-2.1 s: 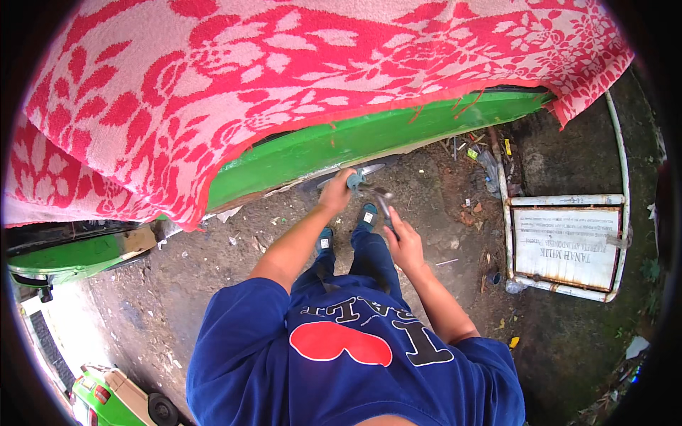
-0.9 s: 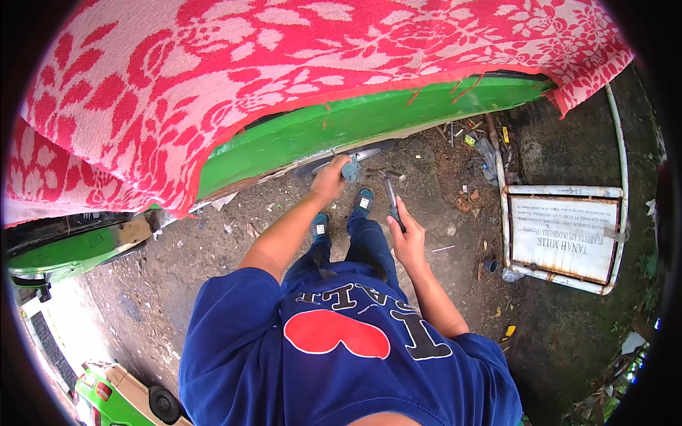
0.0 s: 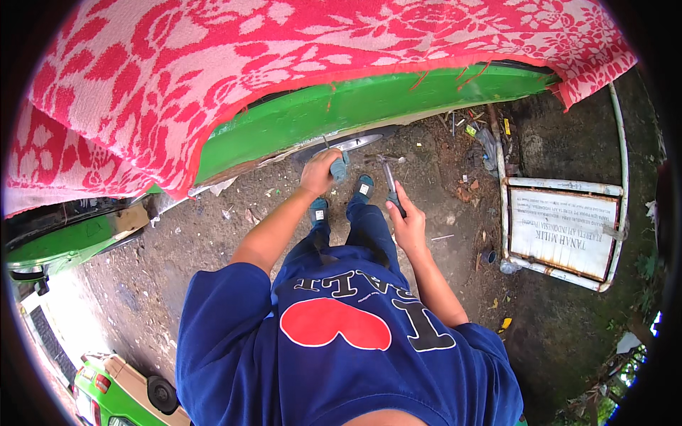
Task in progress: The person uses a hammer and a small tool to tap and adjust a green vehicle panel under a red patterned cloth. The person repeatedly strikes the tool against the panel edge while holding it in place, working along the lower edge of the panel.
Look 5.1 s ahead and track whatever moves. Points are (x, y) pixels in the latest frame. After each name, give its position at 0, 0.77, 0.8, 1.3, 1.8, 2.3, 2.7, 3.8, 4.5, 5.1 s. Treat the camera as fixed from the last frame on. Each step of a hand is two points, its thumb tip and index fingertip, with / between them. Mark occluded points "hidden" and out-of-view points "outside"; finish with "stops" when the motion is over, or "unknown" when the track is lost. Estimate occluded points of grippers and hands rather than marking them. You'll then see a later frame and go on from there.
metal hammer with cloth-wrapped handle: (392, 190) (385, 189) (384, 189) (375, 186) (364, 185) (376, 187) (387, 195) (384, 176) (390, 183) (397, 193)
small chisel wrapped in blue cloth: (336, 165) (311, 172) (310, 172) (304, 167) (311, 167) (319, 169) (329, 155) (343, 148) (342, 162) (339, 166)
left hand: (332, 170)/(340, 157) (310, 175)/(313, 163) (308, 175)/(312, 163) (301, 172)/(304, 159) (307, 171)/(313, 157) (311, 173)/(321, 160) (321, 162)/(326, 148) (334, 152)/(341, 142) (336, 164)/(344, 158) (335, 167)/(342, 160)
right hand: (389, 205)/(397, 183) (383, 206)/(389, 184) (382, 206)/(388, 183) (373, 204)/(380, 180) (364, 205)/(369, 179) (373, 204)/(381, 185) (384, 212)/(391, 195) (380, 184)/(387, 169) (389, 183)/(394, 169) (395, 193)/(400, 182)

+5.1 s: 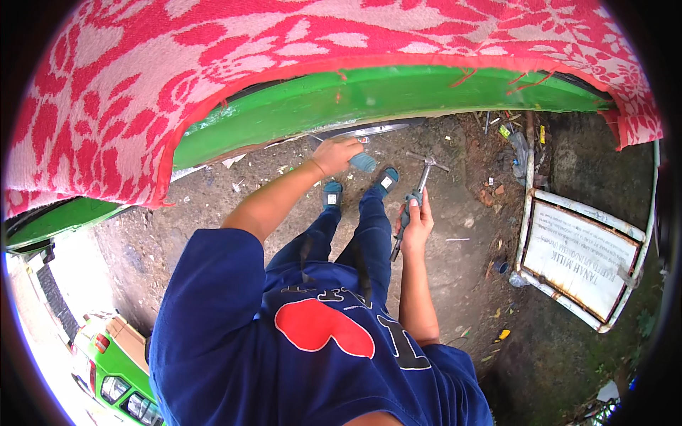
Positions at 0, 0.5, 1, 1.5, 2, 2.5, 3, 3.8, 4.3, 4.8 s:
metal hammer with cloth-wrapped handle: (416, 198) (414, 198) (413, 199) (364, 197) (366, 200) (374, 220) (369, 219) (371, 203) (359, 201) (394, 219)
small chisel wrapped in blue cloth: (355, 158) (352, 158) (352, 158) (350, 152) (346, 152) (342, 164) (347, 157) (358, 151) (349, 165) (358, 160)
left hand: (351, 158)/(359, 152) (345, 157)/(354, 152) (347, 158)/(354, 153) (341, 153)/(352, 147) (340, 153)/(349, 149) (338, 159)/(345, 159) (342, 155)/(353, 153) (349, 150)/(363, 146) (342, 160)/(352, 159) (352, 155)/(361, 151)
right hand: (413, 200)/(422, 185) (411, 201)/(421, 186) (409, 202)/(419, 187) (357, 211)/(372, 192) (362, 210)/(378, 193) (359, 224)/(380, 211) (360, 224)/(381, 211) (364, 207)/(386, 194) (354, 203)/(372, 187) (388, 220)/(407, 211)

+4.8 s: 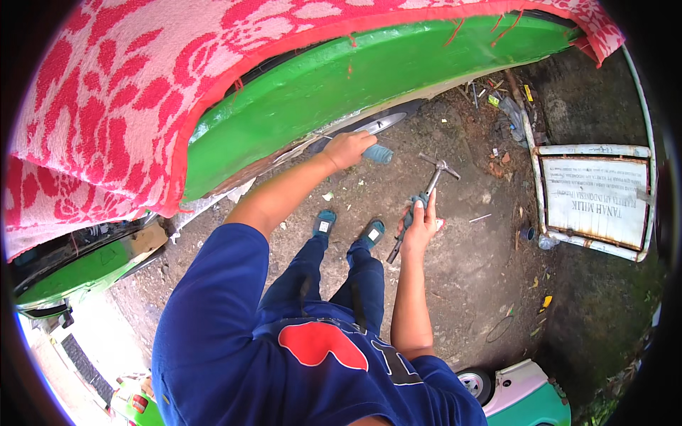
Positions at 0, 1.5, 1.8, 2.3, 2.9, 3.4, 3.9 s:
metal hammer with cloth-wrapped handle: (422, 200) (401, 191) (388, 204) (414, 193) (418, 202) stops
small chisel wrapped in blue cloth: (370, 152) (366, 153) (366, 145) (354, 159) (369, 154) stops
left hand: (363, 150)/(371, 143) (356, 155)/(368, 148) (358, 144)/(367, 138) (345, 160)/(355, 153) (361, 151)/(372, 146) stops
right hand: (417, 202)/(432, 189) (397, 194)/(409, 177) (385, 205)/(395, 188) (412, 196)/(424, 180) (416, 205)/(429, 191) stops

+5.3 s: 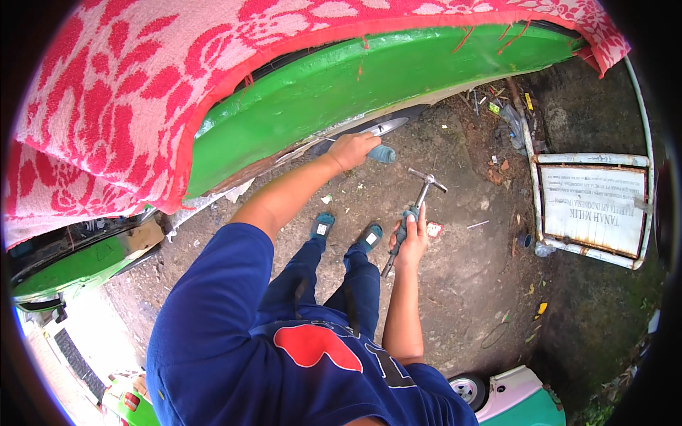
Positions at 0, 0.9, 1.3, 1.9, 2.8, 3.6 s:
metal hammer with cloth-wrapped handle: (412, 213) (395, 197) (406, 210) (390, 204) (402, 218) (399, 220)
small chisel wrapped in blue cloth: (374, 152) (361, 149) (365, 157) (360, 151) (350, 174) (350, 171)
left hand: (364, 151)/(376, 145) (353, 150)/(362, 142) (357, 154)/(367, 149) (350, 149)/(358, 142) (346, 172)/(352, 168) (346, 169)/(352, 165)
right hand: (411, 215)/(422, 203) (397, 199)/(409, 184) (404, 212)/(417, 199) (384, 210)/(398, 193) (398, 225)/(412, 209) (392, 226)/(410, 209)

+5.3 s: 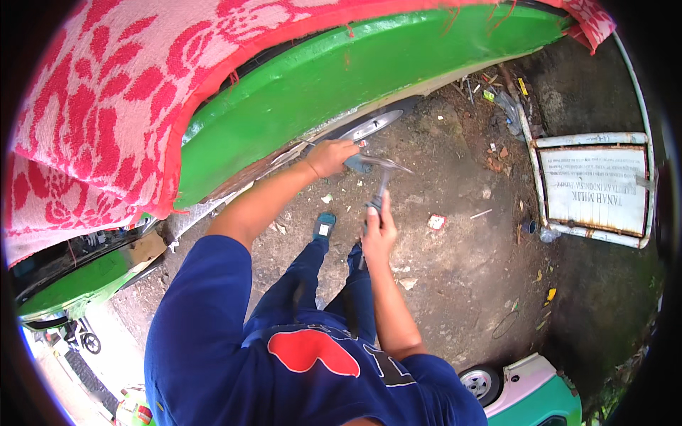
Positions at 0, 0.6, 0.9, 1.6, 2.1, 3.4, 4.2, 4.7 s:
metal hammer with cloth-wrapped handle: (377, 200) (377, 199) (390, 202) (393, 197) (403, 193) (394, 177) (412, 179) (432, 191)
small chisel wrapped in blue cloth: (351, 161) (350, 149) (349, 154) (351, 154) (354, 149) (357, 144) (342, 155) (350, 153)
left hand: (346, 153)/(354, 148) (343, 151)/(351, 145) (342, 153)/(351, 146) (345, 152)/(353, 147) (345, 146)/(354, 140) (347, 145)/(356, 139) (332, 156)/(339, 148) (346, 156)/(353, 143)
right hand: (370, 211)/(385, 191) (377, 209)/(394, 190) (381, 208)/(399, 191) (387, 203)/(405, 185) (390, 197)/(405, 181) (391, 187)/(408, 169) (403, 182)/(420, 169) (422, 195)/(440, 181)

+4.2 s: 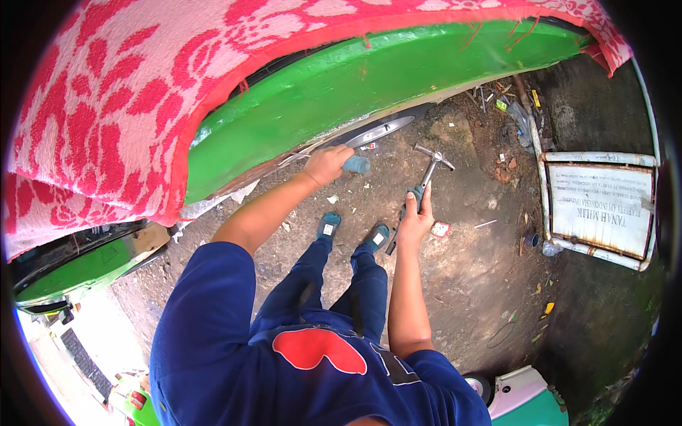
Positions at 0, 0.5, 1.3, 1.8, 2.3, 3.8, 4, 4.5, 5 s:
metal hammer with cloth-wrapped handle: (419, 192) (438, 206) (485, 222) (498, 235) (494, 236) (499, 180) (510, 180) (501, 168) (491, 180)
small chisel wrapped in blue cloth: (350, 163) (358, 162) (306, 196) (294, 213) (303, 218) (380, 147) (383, 146) (379, 138) (374, 140)
left hand: (340, 163)/(348, 155) (354, 165)/(362, 152) (305, 202)/(304, 187) (298, 218)/(291, 205) (308, 222)/(300, 210) (381, 156)/(381, 137) (382, 152)/(385, 133) (378, 148)/(379, 128) (373, 146)/(374, 128)
right hand: (409, 195)/(427, 182) (427, 210)/(447, 196) (476, 229)/(492, 206) (486, 246)/(496, 226) (484, 249)/(490, 229) (502, 199)/(501, 182) (514, 199)/(512, 182) (506, 190)/(504, 173) (493, 203)/(494, 184)

